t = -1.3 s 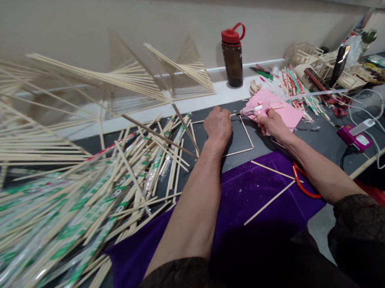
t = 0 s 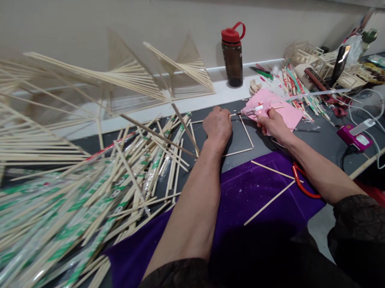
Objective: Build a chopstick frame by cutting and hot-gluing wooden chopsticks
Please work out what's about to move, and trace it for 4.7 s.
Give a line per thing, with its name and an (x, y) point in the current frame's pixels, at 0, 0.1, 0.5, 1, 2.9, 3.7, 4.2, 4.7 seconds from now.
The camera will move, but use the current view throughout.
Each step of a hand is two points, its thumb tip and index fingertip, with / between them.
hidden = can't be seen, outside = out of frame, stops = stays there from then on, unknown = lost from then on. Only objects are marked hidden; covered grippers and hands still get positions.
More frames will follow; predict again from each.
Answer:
pink hot glue gun: (258, 110) (259, 110) (264, 105) (287, 97) (294, 117) stops
three-pronged glued chopstick piece: (241, 118) (241, 118) (241, 118) (241, 118) (238, 111) (240, 111) (239, 110) hidden
right hand: (256, 117)/(262, 116) (257, 117)/(262, 116) (258, 107)/(265, 112) (285, 100)/(288, 106) (240, 80)/(247, 79) (237, 100)/(235, 103) (243, 110)/(239, 111) unknown

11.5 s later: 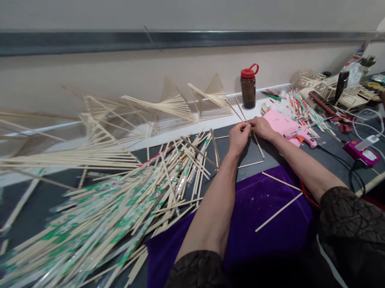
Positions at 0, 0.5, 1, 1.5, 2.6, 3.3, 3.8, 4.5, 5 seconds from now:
three-pronged glued chopstick piece: (248, 122) (250, 127) (251, 127) (251, 126) (254, 133) (253, 132) (252, 131) (252, 128) (250, 126)
left hand: (249, 127)/(250, 127) (242, 127)/(242, 124) (243, 126)/(247, 119) (245, 130)/(249, 123) (244, 133)/(246, 132) (245, 131)/(245, 131) (247, 132)/(247, 128) (250, 129)/(252, 127) (248, 128)/(250, 128)
right hand: (250, 128)/(248, 129) (252, 128)/(250, 128) (253, 128)/(249, 129) (253, 126)/(250, 127) (259, 141)/(256, 143) (259, 142)/(256, 143) (257, 143)/(256, 141) (258, 141)/(256, 140) (252, 129)/(251, 131)

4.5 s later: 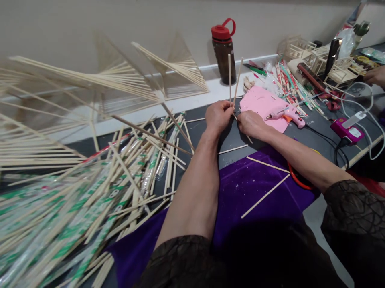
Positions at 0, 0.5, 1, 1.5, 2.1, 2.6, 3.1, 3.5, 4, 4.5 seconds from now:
left hand: (231, 109)/(234, 107) (229, 109)/(232, 109) (220, 111)/(226, 109) (222, 113)/(226, 113) (223, 112)/(226, 113) (223, 109)/(222, 110) (223, 109)/(223, 111) (222, 111)/(226, 114) (219, 110)/(225, 110) (240, 142)/(239, 140)
right hand: (241, 123)/(239, 123) (233, 110)/(233, 113) (235, 111)/(233, 112) (235, 112)/(232, 113) (235, 110)/(232, 112) (234, 110)/(231, 113) (233, 111)/(231, 113) (234, 110)/(232, 114) (242, 125)/(242, 123) (261, 136)/(255, 137)

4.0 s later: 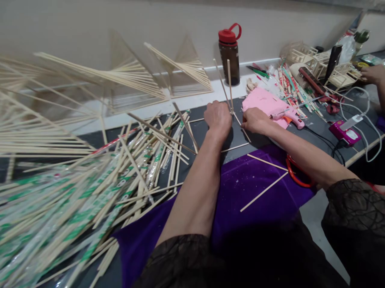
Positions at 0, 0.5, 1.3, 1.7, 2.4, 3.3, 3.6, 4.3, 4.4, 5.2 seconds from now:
pink hot glue gun: (288, 114) (288, 114) (291, 109) (291, 107) (272, 132) (272, 132) (271, 132) (270, 132) (271, 133) (279, 111)
left hand: (222, 109)/(228, 109) (241, 140)/(240, 139) (243, 143)/(242, 144) stops
right hand: (244, 124)/(244, 123) (261, 136)/(256, 136) (291, 118)/(295, 120) (292, 115)/(294, 119) (271, 140)/(274, 142) (270, 141)/(275, 143) (270, 141)/(275, 143) (270, 141)/(275, 143) (270, 142)/(275, 144) (276, 114)/(281, 118)

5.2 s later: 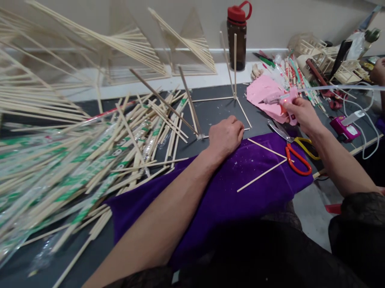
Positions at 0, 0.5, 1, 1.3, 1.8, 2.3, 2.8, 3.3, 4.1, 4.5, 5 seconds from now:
right hand: (279, 103)/(283, 108) (281, 107)/(282, 109) (256, 123)/(253, 124) (254, 124)/(251, 126) (254, 123)/(251, 126) (253, 123)/(253, 127) (252, 125)/(253, 128) (254, 125)/(253, 128) (253, 125)/(252, 127) (253, 125)/(253, 128) (252, 128)/(252, 128)

